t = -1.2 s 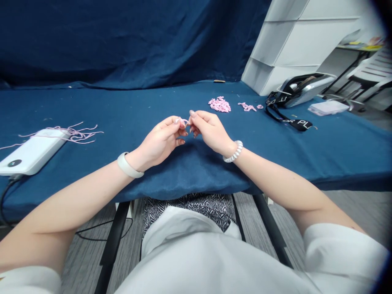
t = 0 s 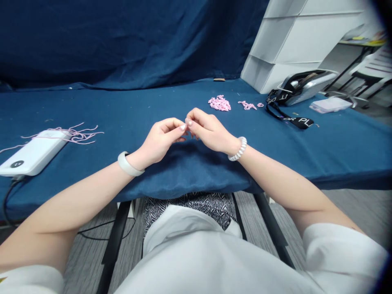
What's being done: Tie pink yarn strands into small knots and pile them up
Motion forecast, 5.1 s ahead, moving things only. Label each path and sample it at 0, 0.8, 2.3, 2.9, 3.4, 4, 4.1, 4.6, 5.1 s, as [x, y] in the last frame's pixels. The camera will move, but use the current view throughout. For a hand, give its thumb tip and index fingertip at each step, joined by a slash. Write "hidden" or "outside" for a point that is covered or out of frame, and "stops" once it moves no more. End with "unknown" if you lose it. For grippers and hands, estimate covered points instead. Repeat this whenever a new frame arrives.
pink yarn strand: [186, 126] [184, 129] [188, 145] [181, 130] [181, 132] [184, 130] [183, 128] [185, 127] [191, 117]
left hand: [190, 128]/[187, 132] [189, 128]/[184, 135] [195, 149]/[186, 150] [187, 137]/[171, 131] [187, 131]/[177, 133] [185, 125]/[184, 130] [185, 124]/[185, 129] [187, 130]/[186, 129] [179, 121]/[178, 123]
right hand: [185, 121]/[190, 127] [187, 126]/[188, 126] [185, 143]/[191, 142] [182, 149]/[190, 150] [186, 130]/[195, 128] [187, 126]/[196, 123] [188, 121]/[195, 123] [183, 132]/[190, 137] [203, 107]/[210, 118]

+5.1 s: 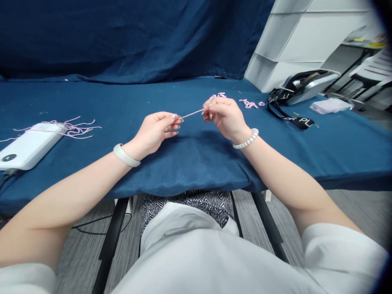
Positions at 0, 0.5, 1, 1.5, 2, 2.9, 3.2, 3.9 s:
pink yarn strand: [192, 114] [196, 104] [199, 113] [181, 120] [186, 119] [183, 114] [186, 108] [189, 106]
left hand: [180, 117]/[178, 119] [167, 111]/[167, 114] [168, 105]/[169, 116] [182, 118]/[178, 128] [186, 122]/[188, 119] [167, 100]/[164, 106] [153, 89]/[152, 99] [148, 85]/[146, 96]
right hand: [205, 104]/[212, 115] [244, 81]/[250, 96] unknown

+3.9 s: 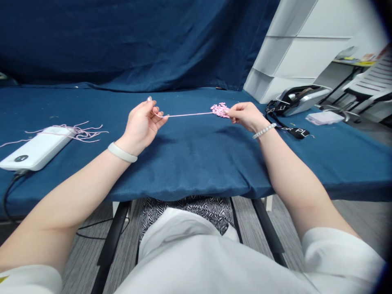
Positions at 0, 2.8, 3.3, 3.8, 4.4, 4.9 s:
pink yarn strand: [191, 114] [199, 167] [199, 167] [197, 167] [197, 164] [204, 152]

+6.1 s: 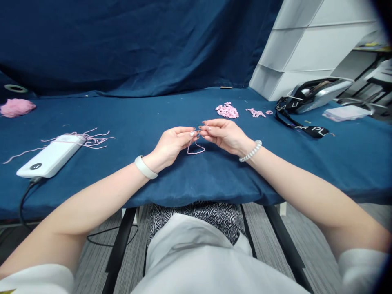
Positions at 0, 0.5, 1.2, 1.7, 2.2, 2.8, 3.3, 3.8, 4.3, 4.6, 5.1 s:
pink yarn strand: [197, 151] [196, 152] [195, 151] [198, 147] [198, 147] [198, 146] [199, 145] [197, 152] [195, 153] [195, 152] [193, 139]
left hand: [197, 133]/[194, 130] [194, 133]/[193, 130] [192, 131]/[192, 135] [199, 136]/[195, 134] [199, 133]/[199, 132] [202, 136]/[201, 136] [203, 136]/[199, 139] [205, 141]/[202, 145] [204, 146]/[204, 149] [204, 141]/[202, 147] [195, 126]/[192, 130]
right hand: [204, 129]/[204, 123] [198, 133]/[198, 126] [195, 132]/[202, 135] [200, 127]/[203, 133] [199, 130]/[201, 133] [196, 134]/[197, 126] [204, 129]/[200, 123] [198, 138]/[191, 134] [198, 144]/[200, 144] [197, 135]/[199, 137] [190, 141]/[192, 140]

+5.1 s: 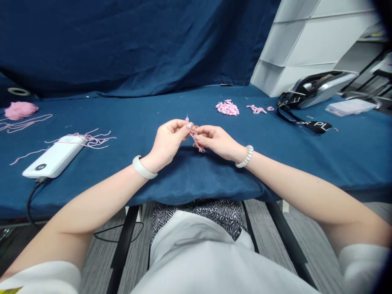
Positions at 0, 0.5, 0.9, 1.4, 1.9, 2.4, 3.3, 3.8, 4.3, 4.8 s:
pink yarn strand: [194, 137] [184, 128] [181, 130] [189, 140] [195, 144] [195, 152] [198, 153] [197, 147] [197, 146] [199, 142]
left hand: [195, 124]/[192, 128] [178, 109]/[174, 115] [177, 108]/[174, 115] [194, 121]/[188, 127] [204, 136]/[194, 141] [205, 148]/[197, 152] [203, 158]/[197, 161] [203, 147]/[198, 151] [203, 146]/[203, 147] [204, 147]/[201, 147]
right hand: [190, 139]/[192, 138] [191, 142]/[189, 145] [192, 150]/[187, 149] [200, 138]/[202, 139] [203, 136]/[203, 142] [200, 143]/[200, 147] [197, 155]/[190, 152] [197, 146]/[197, 145] [198, 136]/[202, 140] [197, 138]/[202, 141]

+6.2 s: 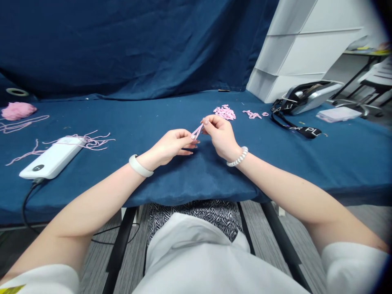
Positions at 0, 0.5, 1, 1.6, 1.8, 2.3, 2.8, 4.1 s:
pink yarn strand: [197, 131] [195, 128] [199, 129] [196, 134] [193, 127] [198, 139] [201, 141] [194, 135]
left hand: [199, 137]/[193, 141] [194, 132]/[189, 131] [192, 137]/[192, 143] [195, 138]/[196, 140] [195, 134]/[195, 132] [198, 144]/[199, 146] [199, 146]/[204, 148] [200, 137]/[188, 135]
right hand: [200, 119]/[203, 125] [201, 118]/[204, 126] [202, 117]/[206, 124] [192, 134]/[197, 136] [193, 134]/[197, 136] [192, 142]/[194, 141] [193, 144]/[196, 142] [194, 132]/[198, 135]

